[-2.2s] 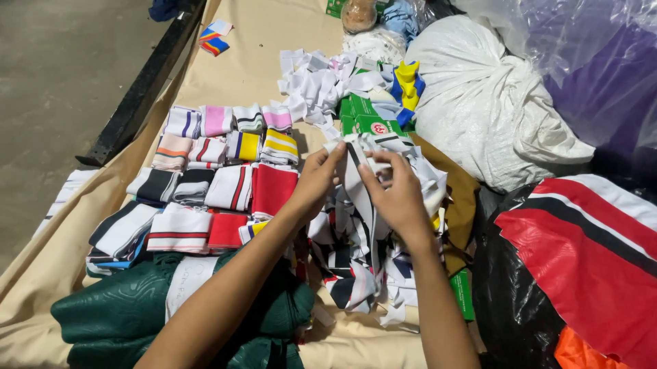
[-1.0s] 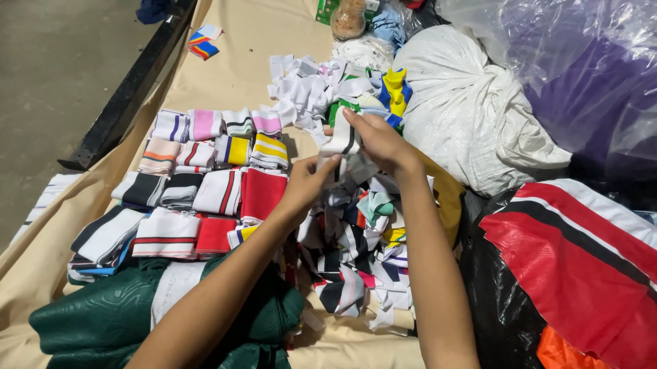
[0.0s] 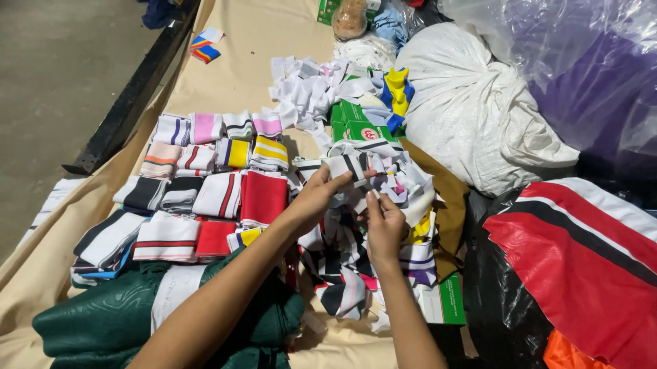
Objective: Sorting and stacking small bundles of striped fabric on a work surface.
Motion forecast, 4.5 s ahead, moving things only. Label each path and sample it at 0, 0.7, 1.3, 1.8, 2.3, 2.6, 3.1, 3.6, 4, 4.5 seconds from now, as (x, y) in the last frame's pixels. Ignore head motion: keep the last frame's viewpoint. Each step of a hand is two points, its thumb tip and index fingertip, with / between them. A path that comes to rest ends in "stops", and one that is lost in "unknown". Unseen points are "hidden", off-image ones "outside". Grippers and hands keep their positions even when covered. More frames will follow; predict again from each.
white fabric strip with black stripe: (347, 167) (341, 172) (338, 175) (340, 174) (349, 194) (356, 195) (355, 191) (364, 193) (349, 193) (319, 183)
left hand: (355, 172)/(357, 165) (356, 206)/(358, 188) (359, 186)/(348, 193) (355, 172)/(338, 193) (373, 201)/(377, 192) (367, 203)/(365, 194) (368, 201)/(371, 184) (369, 190)/(370, 190) (358, 172)/(359, 169) (284, 124)/(291, 127)
right hand: (369, 195)/(364, 194) (372, 188)/(363, 195) (371, 190)/(367, 197) (368, 195)/(365, 190) (369, 209)/(362, 208) (376, 200)/(370, 203) (375, 194)/(373, 190) (350, 211)/(358, 193) (354, 216)/(352, 220) (334, 230)/(337, 238)

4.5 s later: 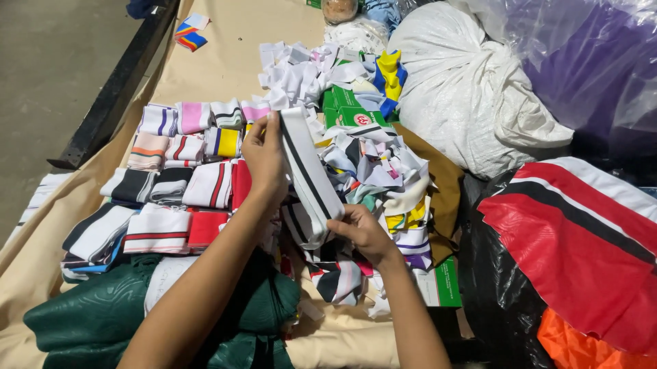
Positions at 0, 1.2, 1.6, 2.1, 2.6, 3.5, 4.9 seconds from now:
white fabric strip with black stripe: (309, 174) (275, 172) (354, 194) (356, 188) (364, 198) (361, 194) (331, 190)
left hand: (270, 114)/(279, 117) (197, 110)/(200, 95) (346, 182)/(365, 174) (352, 178)/(361, 157) (369, 205)/(374, 193) (363, 215)/(364, 200) (312, 154)/(312, 135)
right hand: (325, 221)/(328, 229) (352, 201)/(357, 174) (358, 202)/(360, 175) (367, 201)/(366, 177) (371, 197)/(365, 172) (366, 199)/(361, 171) (364, 198)/(361, 172)

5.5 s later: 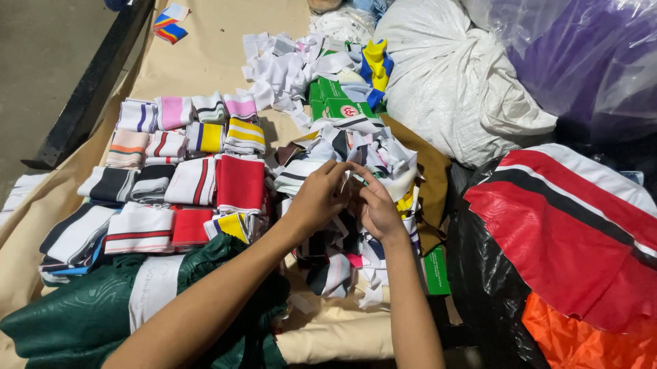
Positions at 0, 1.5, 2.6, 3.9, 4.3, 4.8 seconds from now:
white fabric strip with black stripe: (306, 176) (344, 161) (322, 161) (310, 167) (309, 162) (323, 172)
left hand: (345, 195)/(353, 166) (356, 159)/(349, 171) (280, 120)/(303, 111) (268, 118)/(290, 116) (287, 118)/(311, 121) (318, 130)/(344, 140)
right hand: (357, 193)/(351, 165) (376, 172)/(385, 156) (361, 181)/(369, 164) (346, 189)/(338, 188) (349, 187)/(348, 198) (348, 192)/(342, 179)

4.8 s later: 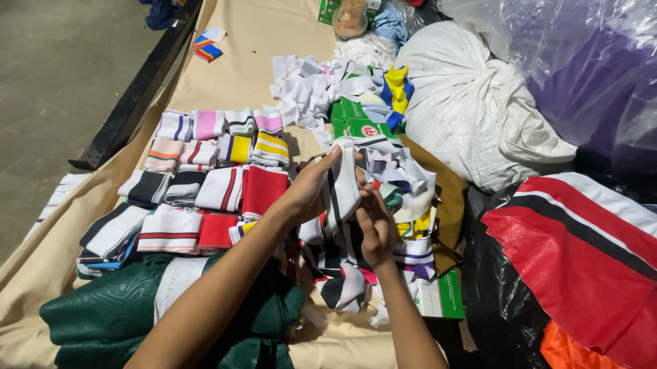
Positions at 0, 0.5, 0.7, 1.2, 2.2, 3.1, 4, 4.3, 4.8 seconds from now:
white fabric strip with black stripe: (341, 188) (327, 185) (326, 186) (328, 185) (334, 183) (364, 199) (362, 206) stops
left hand: (339, 147)/(363, 158) (304, 136)/(329, 137) (302, 137)/(322, 138) (317, 137)/(340, 140) (324, 142)/(342, 147) (374, 192)/(376, 201) (373, 233)/(376, 197) (371, 232)/(370, 196) (360, 217)/(371, 197)
right hand: (363, 208)/(358, 196) (344, 205)/(342, 226) (347, 207)/(339, 225) (343, 205)/(342, 231) (352, 205)/(341, 220) (375, 200)/(359, 198) (371, 200)/(365, 209) (373, 200)/(367, 209) (383, 206)/(382, 216)

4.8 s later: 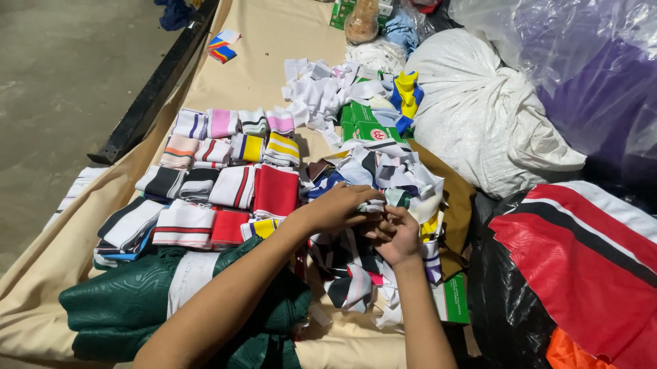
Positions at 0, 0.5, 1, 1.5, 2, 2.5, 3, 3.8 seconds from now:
white fabric strip with black stripe: (372, 207) (365, 193) (343, 171) (348, 178) (350, 185) (376, 193) (376, 196) (346, 156)
left hand: (369, 218)/(380, 199) (358, 196)/(383, 179) (334, 147)/(358, 152) (366, 152)/(362, 168) (362, 155)/(357, 168) (378, 199)/(373, 195) (375, 199)/(373, 192) (337, 163)/(343, 143)
right hand: (390, 209)/(390, 219) (405, 204)/(384, 181) (348, 199)/(342, 184) (337, 205)/(348, 197) (352, 200)/(350, 196) (391, 195)/(390, 193) (388, 191)/(389, 186) (365, 170)/(351, 156)

